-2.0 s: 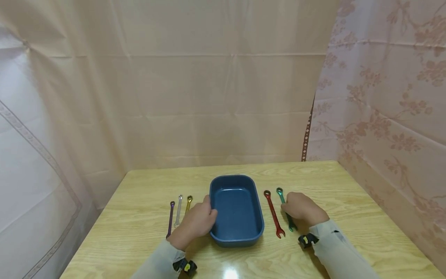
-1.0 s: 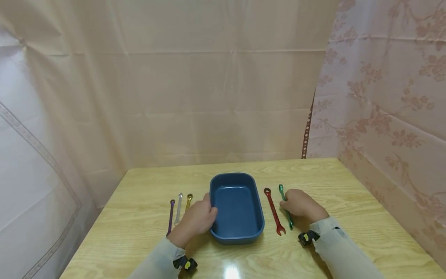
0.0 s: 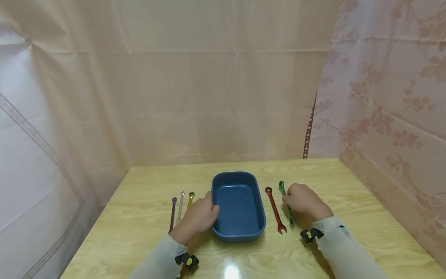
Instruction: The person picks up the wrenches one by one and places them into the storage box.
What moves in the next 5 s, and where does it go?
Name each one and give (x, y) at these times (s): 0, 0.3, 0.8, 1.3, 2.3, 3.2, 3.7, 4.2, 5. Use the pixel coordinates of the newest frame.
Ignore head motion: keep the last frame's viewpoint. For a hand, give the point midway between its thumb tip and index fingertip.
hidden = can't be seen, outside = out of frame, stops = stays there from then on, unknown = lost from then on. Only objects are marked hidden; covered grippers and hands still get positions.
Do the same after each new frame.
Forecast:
green wrench: (287, 203) (287, 201) (285, 199) (284, 196) (280, 194) (273, 192) (266, 191) (262, 193) (252, 193)
right hand: (288, 201) (289, 199) (286, 197) (285, 195) (282, 191) (274, 190) (268, 190) (263, 191) (253, 191)

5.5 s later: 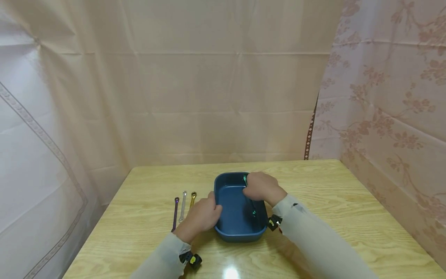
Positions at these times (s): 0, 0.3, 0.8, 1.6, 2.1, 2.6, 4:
right hand: (251, 192) (250, 191) (248, 194) (246, 198) stops

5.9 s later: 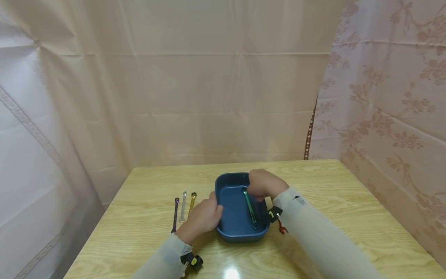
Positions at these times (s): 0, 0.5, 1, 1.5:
right hand: (254, 194) (254, 194) (264, 192) (272, 193)

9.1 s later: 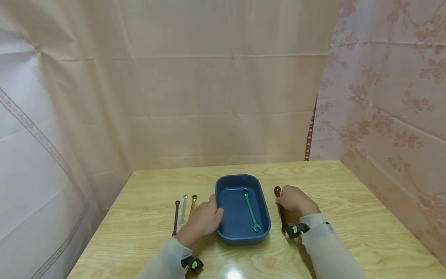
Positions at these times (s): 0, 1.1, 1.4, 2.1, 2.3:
red wrench: (282, 210) (281, 207) (282, 205) (283, 202) (283, 201)

